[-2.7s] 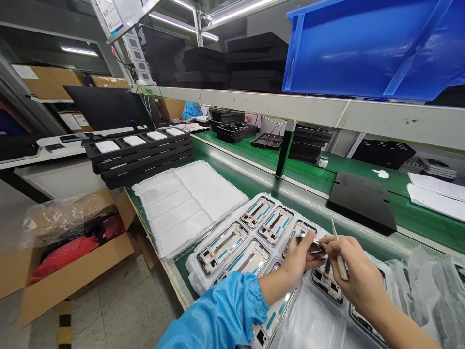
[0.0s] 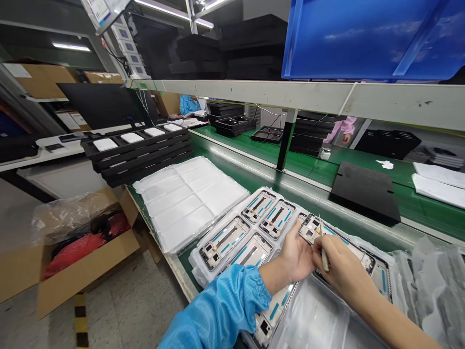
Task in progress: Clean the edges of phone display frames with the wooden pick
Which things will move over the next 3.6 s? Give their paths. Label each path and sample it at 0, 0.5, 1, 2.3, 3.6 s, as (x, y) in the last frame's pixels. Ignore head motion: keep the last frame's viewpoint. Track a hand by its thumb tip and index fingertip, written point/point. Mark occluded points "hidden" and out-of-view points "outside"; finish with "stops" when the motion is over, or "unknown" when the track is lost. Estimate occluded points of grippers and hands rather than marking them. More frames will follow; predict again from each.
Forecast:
wooden pick: (323, 248) (324, 250) (322, 245) (328, 243) (333, 247)
left hand: (299, 218)/(327, 233) (299, 218)/(325, 228) (300, 218)/(331, 230) (293, 219)/(318, 224) (293, 220)/(318, 225)
right hand: (317, 250)/(317, 256) (318, 249)/(316, 252) (316, 247)/(316, 251) (322, 243)/(317, 243) (325, 244)/(316, 237)

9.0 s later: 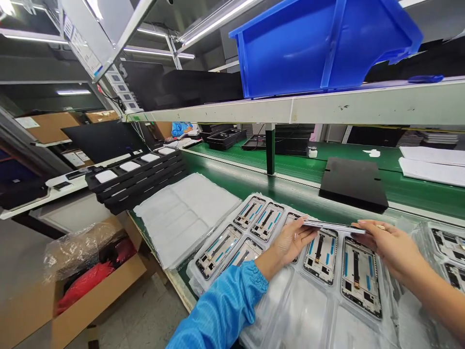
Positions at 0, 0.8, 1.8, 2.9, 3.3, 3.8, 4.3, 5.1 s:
wooden pick: (361, 230) (297, 238) (319, 230) (315, 231) (319, 227) (318, 226) (307, 235) (308, 227)
phone display frame: (333, 227) (319, 221) (301, 226) (299, 227) (298, 227) (298, 228) (310, 228) (309, 224)
left hand: (302, 219)/(307, 218) (292, 211)/(303, 223) (295, 215)/(294, 222) (295, 216)/(294, 223) (292, 214)/(294, 222) (293, 215)/(295, 221) (281, 211)/(301, 217) (280, 213)/(300, 219)
right hand: (358, 218)/(362, 221) (306, 245)/(291, 243) (311, 228)/(313, 238) (307, 229)/(310, 238) (301, 226)/(314, 230) (298, 226)/(315, 231) (302, 236)/(301, 242) (299, 228)/(295, 231)

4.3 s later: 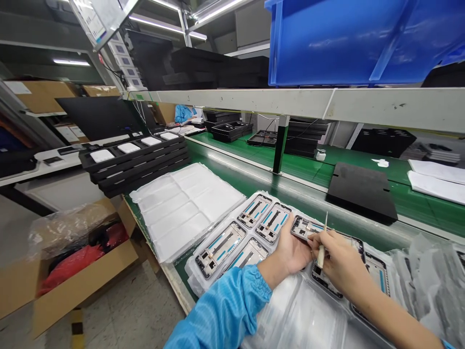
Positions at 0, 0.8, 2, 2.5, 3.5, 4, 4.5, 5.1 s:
wooden pick: (323, 244) (329, 236) (328, 240) (326, 230) hidden hidden (378, 307) (260, 251)
phone display frame: (325, 237) (322, 232) (324, 234) (315, 233) hidden hidden hidden hidden
left hand: (292, 214)/(315, 223) (290, 216)/(313, 225) (292, 216)/(313, 223) (295, 217)/(316, 224) (298, 218)/(312, 226) (300, 223)/(321, 230) (265, 220)/(264, 228) (198, 288)/(203, 310)
right hand: (317, 245)/(315, 250) (319, 236)/(311, 239) (319, 238)/(310, 232) (309, 249)/(317, 233) unknown

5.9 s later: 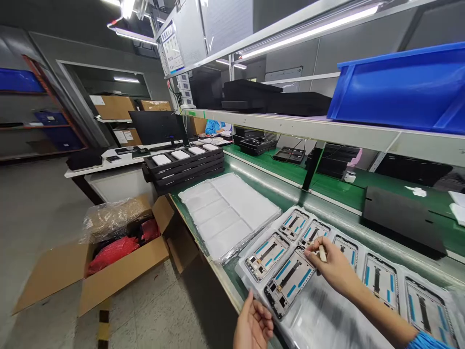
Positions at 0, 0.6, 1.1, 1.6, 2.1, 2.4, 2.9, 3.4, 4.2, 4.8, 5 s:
wooden pick: (321, 250) hidden hidden hidden (372, 271) (351, 261) (378, 266) (419, 266) (408, 267) (403, 269) (403, 269)
phone display frame: (291, 281) (408, 248) (393, 253) (395, 253) (383, 242) (378, 242) (382, 244) (379, 253) stops
left hand: (252, 289)/(258, 310) (340, 228)/(359, 241) (347, 227)/(362, 239) (362, 237)/(365, 239) (349, 229)/(362, 238) (349, 227)/(363, 240) (348, 228)/(361, 240) (371, 239)/(372, 248) (380, 244)/(368, 249) stops
right hand: (306, 249)/(314, 251) (439, 252)/(462, 260) (417, 251)/(434, 260) (415, 251)/(432, 259) (372, 272)/(359, 266) (356, 268)/(343, 257) (362, 261)/(371, 269) (397, 256)/(411, 268) (393, 260)/(401, 271) (391, 262)/(392, 272) (392, 262)/(397, 274)

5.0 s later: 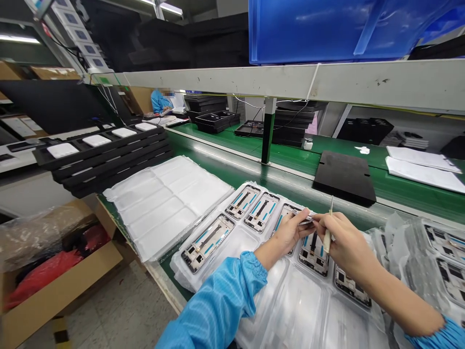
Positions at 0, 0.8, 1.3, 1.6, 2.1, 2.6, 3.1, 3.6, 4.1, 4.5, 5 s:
wooden pick: (328, 231) (334, 226) (330, 226) (328, 228) (317, 233) (317, 231) (325, 228) (317, 232) (315, 238) (319, 230) (324, 229)
phone display frame: (309, 221) (313, 221) (314, 220) (314, 221) (316, 223) (320, 224) (316, 221) (316, 220) (315, 221) (315, 220) (310, 222)
left hand: (308, 209)/(307, 214) (307, 209)/(308, 215) (305, 208)/(307, 211) (306, 208)/(309, 212) (291, 199)/(314, 208) (288, 205)/(306, 211) (285, 203)/(305, 211) stops
right hand: (319, 226)/(323, 237) (316, 222)/(326, 228) (316, 226)/(323, 229) (315, 227)/(321, 231) (311, 231)/(312, 239) (314, 235)/(307, 232) (311, 223)/(306, 229) (306, 230)/(305, 234) (305, 236)/(301, 237) (305, 228)/(304, 235) (304, 229)/(311, 220)

